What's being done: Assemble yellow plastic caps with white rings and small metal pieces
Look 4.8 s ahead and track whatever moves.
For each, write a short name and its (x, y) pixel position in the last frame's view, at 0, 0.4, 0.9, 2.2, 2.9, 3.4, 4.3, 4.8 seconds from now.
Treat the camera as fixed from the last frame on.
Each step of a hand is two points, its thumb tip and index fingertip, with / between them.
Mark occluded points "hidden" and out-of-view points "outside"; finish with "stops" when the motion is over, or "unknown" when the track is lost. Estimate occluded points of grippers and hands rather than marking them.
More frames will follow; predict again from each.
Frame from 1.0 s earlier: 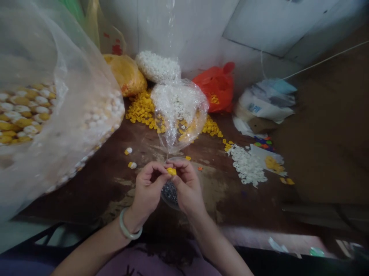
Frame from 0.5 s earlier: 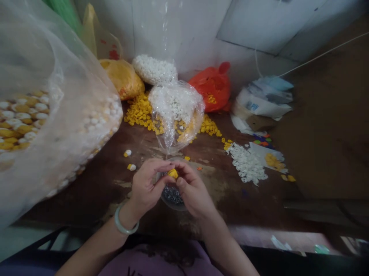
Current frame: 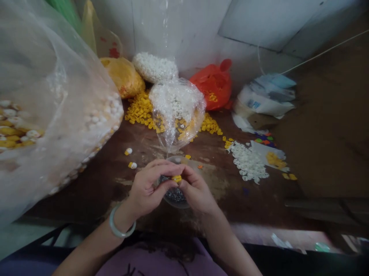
yellow plastic cap: (176, 179) (175, 185) (175, 191) (173, 172) (181, 183) (177, 184) (176, 183) (158, 167)
white plastic ring: hidden hidden hidden hidden (181, 176) (178, 180) (176, 183) (160, 167)
left hand: (175, 181)/(183, 170) (172, 184)/(180, 171) (173, 190)/(180, 177) (177, 173)/(170, 165) (183, 186)/(176, 177) (175, 185)/(179, 184) (168, 186)/(178, 188) (161, 166)/(163, 161)
right hand: (178, 181)/(172, 175) (177, 189)/(164, 189) (174, 191)/(162, 193) (234, 152)/(226, 151) (185, 174)/(181, 177) (182, 177)/(177, 181) (177, 181)/(174, 187) (186, 126)/(181, 125)

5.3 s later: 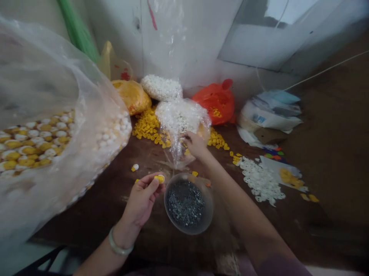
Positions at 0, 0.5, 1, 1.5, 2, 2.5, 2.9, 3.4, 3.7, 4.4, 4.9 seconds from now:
yellow plastic cap: (159, 179) (167, 188) (167, 188) (156, 184) (148, 189) (141, 193) stops
white plastic ring: (161, 177) (171, 187) (171, 187) (160, 189) (151, 190) (143, 191) stops
yellow plastic cap half: hidden hidden hidden hidden hidden hidden (152, 147) (174, 190) (183, 191) (184, 193) (188, 199)
left hand: (162, 178)/(161, 174) (173, 190)/(170, 182) (174, 193)/(171, 182) (160, 186)/(162, 182) (152, 180)/(153, 178) (159, 143)/(159, 141) (155, 148)/(155, 145) (178, 194)/(173, 186) (185, 195)/(179, 190) (188, 198)/(182, 189) (191, 204)/(187, 193)
right hand: (185, 141)/(181, 139) (177, 186)/(171, 186) (178, 186)/(167, 184) (174, 184)/(167, 182) (202, 174)/(198, 172) (188, 194)/(183, 196) (184, 202)/(179, 205) (186, 190)/(184, 193) (188, 189)/(186, 192) (191, 190)/(186, 193) (190, 196)/(193, 193)

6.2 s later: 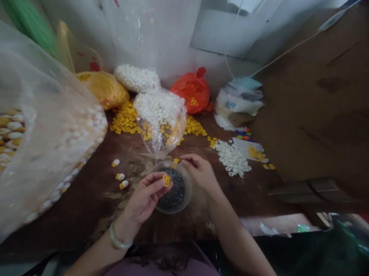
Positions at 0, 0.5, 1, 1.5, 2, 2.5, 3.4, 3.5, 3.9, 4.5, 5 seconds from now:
yellow plastic cap half: (167, 181) (161, 177) (160, 175) (157, 176) (157, 177) (158, 179) (153, 171) (153, 171) (152, 175) (157, 175) (161, 174)
yellow plastic cap half: hidden hidden (180, 156) (168, 174) (165, 179) (167, 175) (155, 169) (155, 170) (153, 174) (159, 175) (163, 174)
left hand: (166, 181)/(164, 176) (160, 177)/(159, 171) (159, 176)/(158, 168) (157, 176)/(155, 169) (155, 177)/(155, 170) (157, 178)/(157, 172) (157, 176)/(150, 171) (157, 176)/(150, 171) (151, 177)/(147, 172) (155, 173)/(151, 168) (163, 174)/(158, 169)
right hand: (184, 160)/(180, 158) (183, 140)/(178, 137) (180, 153)/(179, 157) (172, 174)/(169, 172) (169, 181)/(162, 177) (166, 176)/(163, 166) (158, 170)/(155, 171) (158, 170)/(154, 171) (151, 178)/(151, 172) (157, 179)/(159, 161) (216, 148)/(213, 146)

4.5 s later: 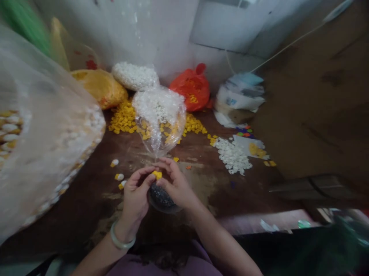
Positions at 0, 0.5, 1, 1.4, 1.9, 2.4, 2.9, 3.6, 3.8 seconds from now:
yellow plastic cap half: (157, 176) (160, 174) (172, 183) (167, 187) (166, 188) (165, 187) (157, 180) (148, 172) (144, 170)
yellow plastic cap half: (159, 175) (161, 174) (173, 183) (168, 187) (167, 188) (167, 186) (159, 180) (149, 172) (145, 169)
white plastic ring: hidden hidden (186, 161) (171, 178) (171, 184) (171, 181) (167, 186) (151, 169) (147, 167)
left hand: (154, 173)/(151, 168) (162, 174)/(158, 169) (172, 185)/(172, 181) (166, 188)/(168, 186) (165, 188)/(166, 185) (164, 188)/(165, 185) (158, 189)/(167, 190) (149, 172)/(148, 169) (144, 170)/(143, 165)
right hand: (157, 179)/(159, 160) (216, 145)/(213, 144) (188, 159)/(188, 164) (174, 182)/(171, 173) (168, 191)/(169, 185) (170, 183)/(167, 182) (162, 193)/(166, 191) (155, 134)/(158, 132) (162, 131)/(161, 130)

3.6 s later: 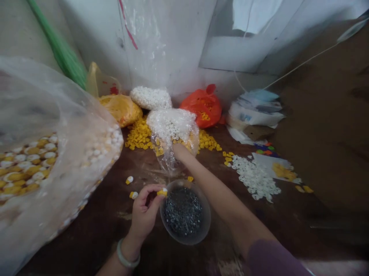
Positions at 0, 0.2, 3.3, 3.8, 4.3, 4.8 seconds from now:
yellow plastic cap half: (161, 193) (157, 190) (138, 197) stops
yellow plastic cap half: (163, 193) (158, 190) (138, 197) stops
white plastic ring: (165, 190) (160, 188) (140, 193) stops
yellow plastic cap half: hidden hidden (148, 150) (153, 185) (160, 196) (169, 217)
left hand: (163, 194)/(162, 190) (159, 191)/(157, 186) (154, 155)/(153, 154) (150, 184)/(151, 179) (159, 200)/(160, 189) (168, 207)/(171, 210)
right hand: (167, 151)/(170, 149) (174, 149)/(173, 147) (185, 204)/(180, 204) (184, 205)/(181, 206) (182, 206)/(179, 207) (172, 207)/(172, 211)

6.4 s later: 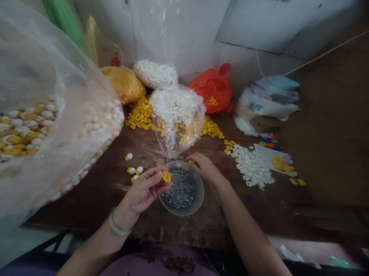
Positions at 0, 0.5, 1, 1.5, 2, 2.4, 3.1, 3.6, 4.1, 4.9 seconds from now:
yellow plastic cap half: (167, 176) (170, 176) (167, 177) (167, 173) (165, 174) (164, 175) (168, 176) (168, 178) (188, 188) (184, 187)
yellow plastic cap half: (190, 161) (181, 172) (177, 178) (170, 172) (168, 173) (167, 175) (170, 176) (168, 179) (189, 188) (183, 187)
white plastic ring: hidden hidden hidden hidden hidden hidden hidden hidden (216, 159) (188, 182)
left hand: (164, 174)/(165, 170) (166, 176)/(168, 170) (165, 178)/(166, 171) (166, 175)/(164, 170) (165, 177)/(163, 171) (166, 178)/(161, 169) (169, 176)/(167, 170) (173, 180)/(167, 171) (192, 191)/(186, 183) (181, 184)/(187, 184)
right hand: (190, 162)/(185, 161) (184, 173)/(181, 164) (177, 182)/(177, 173) (168, 175)/(170, 172) (168, 176)/(169, 175) (164, 178)/(165, 169) (189, 173)/(189, 159) (235, 160)/(234, 156) (217, 157)/(215, 156) (190, 184)/(188, 180)

